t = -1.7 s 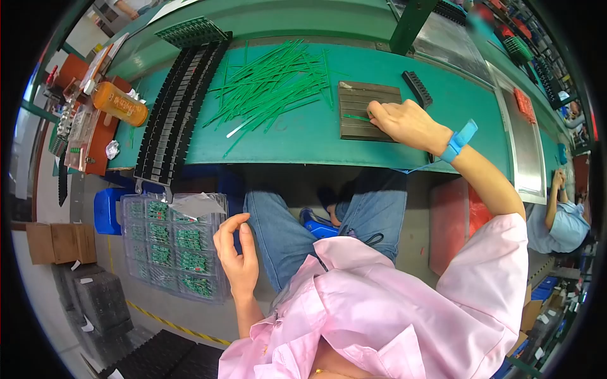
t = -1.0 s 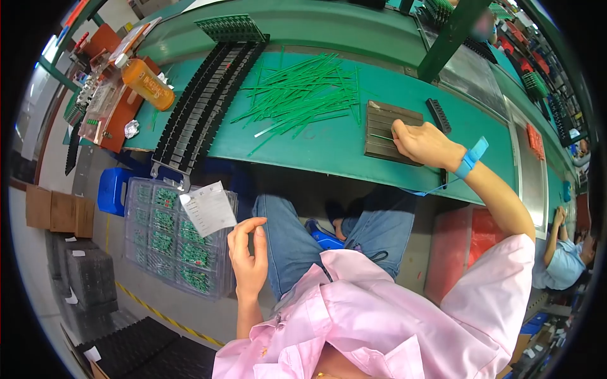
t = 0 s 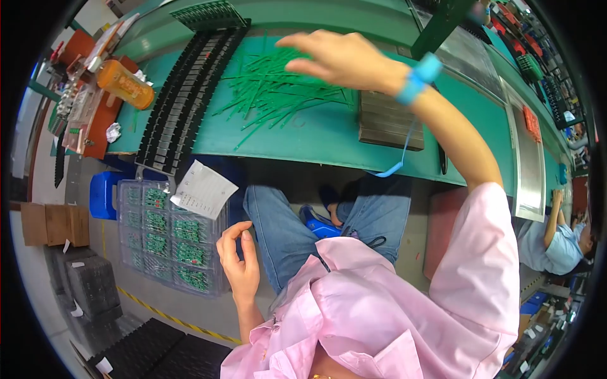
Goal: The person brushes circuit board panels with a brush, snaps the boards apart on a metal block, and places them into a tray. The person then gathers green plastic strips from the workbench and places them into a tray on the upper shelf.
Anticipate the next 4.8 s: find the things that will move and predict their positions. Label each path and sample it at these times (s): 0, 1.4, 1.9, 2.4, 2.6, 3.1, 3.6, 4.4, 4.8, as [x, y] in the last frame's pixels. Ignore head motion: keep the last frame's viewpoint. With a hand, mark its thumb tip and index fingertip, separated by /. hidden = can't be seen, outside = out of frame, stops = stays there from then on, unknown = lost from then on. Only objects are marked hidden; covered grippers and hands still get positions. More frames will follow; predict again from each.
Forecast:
green circuit board panel: [208, 16] [208, 16] [208, 16] [214, 18] [214, 18] [207, 12] [259, 99] [324, 171] [314, 176]
left hand: [248, 234]/[249, 225] [281, 148]/[279, 141] [204, 15]/outside [212, 6]/outside [211, 6]/[206, 0] outside [263, 35]/[234, 38] [234, 182]/[228, 147] [278, 248]/[254, 200]
right hand: [298, 69]/[290, 42] [395, 184]/[393, 184] [371, 174]/[371, 178] [368, 173]/[369, 176] [366, 171]/[368, 175] [367, 170]/[369, 174] [367, 165]/[356, 143] [407, 191]/[386, 180] [391, 192]/[370, 181]

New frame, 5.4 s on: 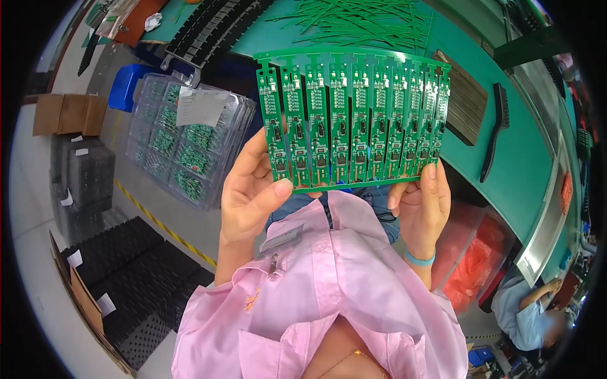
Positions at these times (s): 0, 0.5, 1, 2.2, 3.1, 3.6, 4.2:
green circuit board panel: [356, 118] [351, 120] [351, 122] [339, 117] [329, 111] [326, 102] [333, 110]
black brush: [499, 127] [499, 127] [499, 127] [499, 127] [499, 127] [501, 126] [378, 118]
left hand: [288, 190]/[272, 119] [277, 198]/[266, 127] [278, 204]/[264, 130] [273, 187]/[262, 123] [267, 171]/[262, 120] [287, 149]/[285, 119] [293, 149]/[295, 132]
right hand: [432, 168]/[415, 141] [427, 172]/[409, 147] [425, 174]/[406, 150] [425, 167]/[400, 152] [479, 166]/[475, 150] [496, 148]/[502, 149] [423, 136]/[402, 107]

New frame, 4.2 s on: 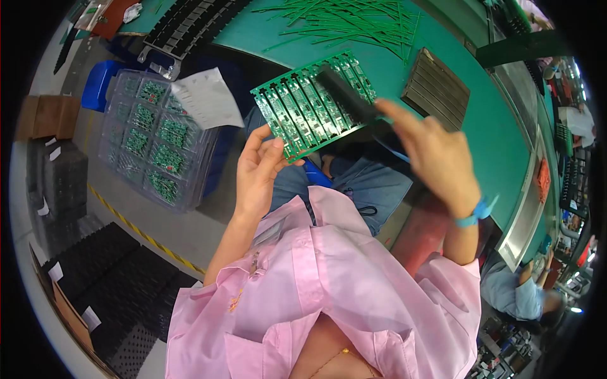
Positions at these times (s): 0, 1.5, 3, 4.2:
green circuit board panel: [316, 104] [313, 102] [312, 97] [357, 137]
black brush: [365, 112] [323, 113] [338, 112] [491, 139]
left hand: [279, 143]/[280, 126] [233, 123]/[280, 125] [276, 118]/[283, 108] [282, 181]/[277, 125]
right hand: [411, 130]/[392, 102] [380, 132]/[351, 107] [384, 135]/[363, 107] [455, 170]/[442, 153]

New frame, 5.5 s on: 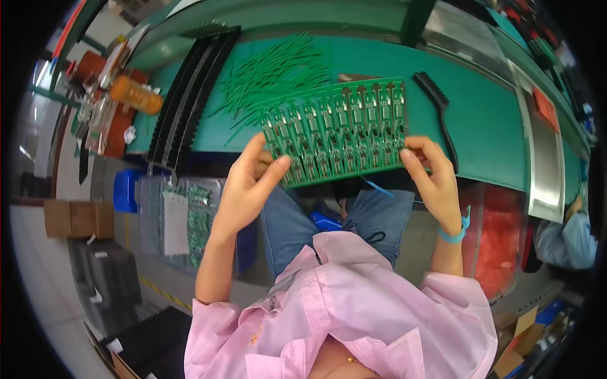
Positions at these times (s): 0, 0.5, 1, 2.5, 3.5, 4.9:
green circuit board panel: [336, 133] [382, 83] [374, 38] [370, 80] [371, 74] [389, 54]
left hand: [286, 167]/[279, 138] [335, 104]/[332, 89] [332, 120]/[328, 95] [298, 139]/[304, 135] [295, 137]/[303, 132] [348, 69]/[350, 59]
right hand: [408, 156]/[402, 144] [444, 125]/[438, 110] [389, 96]/[381, 88] [407, 69]/[406, 63] [385, 57]/[399, 53] [406, 120]/[401, 94]

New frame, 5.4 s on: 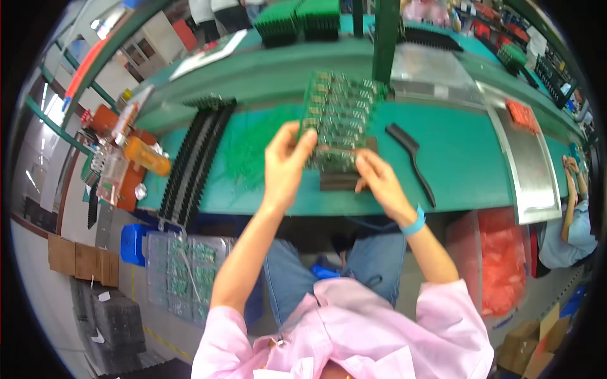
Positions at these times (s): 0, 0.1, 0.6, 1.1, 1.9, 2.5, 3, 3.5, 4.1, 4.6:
green circuit board panel: [341, 121] [344, 122] [342, 112] [349, 157] [348, 155] [355, 154] [353, 155] [351, 146] hidden hidden
bunch of narrow green circuit boards: hidden hidden hidden hidden hidden hidden hidden hidden [317, 134] [256, 253]
bunch of narrow green circuit boards: hidden hidden hidden hidden hidden hidden hidden hidden [392, 127] [382, 219]
left hand: [314, 137]/[315, 131] [316, 136]/[317, 130] [316, 127]/[311, 110] [317, 176]/[311, 166] [319, 171]/[305, 170] [339, 144]/[332, 133] [349, 134]/[336, 135] [345, 115]/[333, 118] [321, 97]/[313, 110] [235, 210]/[235, 227]
right hand: [358, 164]/[349, 157] [357, 159]/[347, 157] [391, 136]/[385, 135] [386, 148]/[388, 142] [385, 144]/[388, 140] [384, 145]/[387, 140] [361, 127]/[368, 126] [356, 114]/[364, 115] [385, 88]/[383, 96] [347, 179]/[353, 189]

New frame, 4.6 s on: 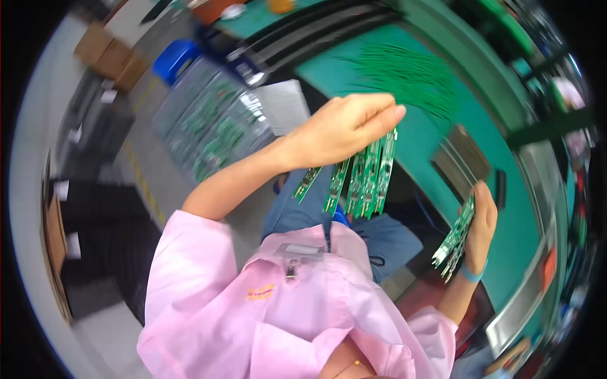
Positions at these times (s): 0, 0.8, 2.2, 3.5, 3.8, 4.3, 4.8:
bunch of narrow green circuit boards: [356, 171] [176, 153] [177, 146] stops
bunch of narrow green circuit boards: [456, 237] [367, 158] [222, 123] [202, 74] stops
left hand: [395, 116]/[373, 131] [169, 136]/[169, 142] [198, 125]/[210, 126] [192, 65]/[192, 72] [189, 68]/[190, 70] [192, 82]/[191, 83] [192, 78]/[190, 76]
right hand: [478, 189]/[470, 198] [338, 94]/[343, 112] [201, 89]/[200, 76] [368, 69]/[369, 64] [379, 43]/[381, 35] [388, 16]/[388, 7] [404, 36]/[406, 31]

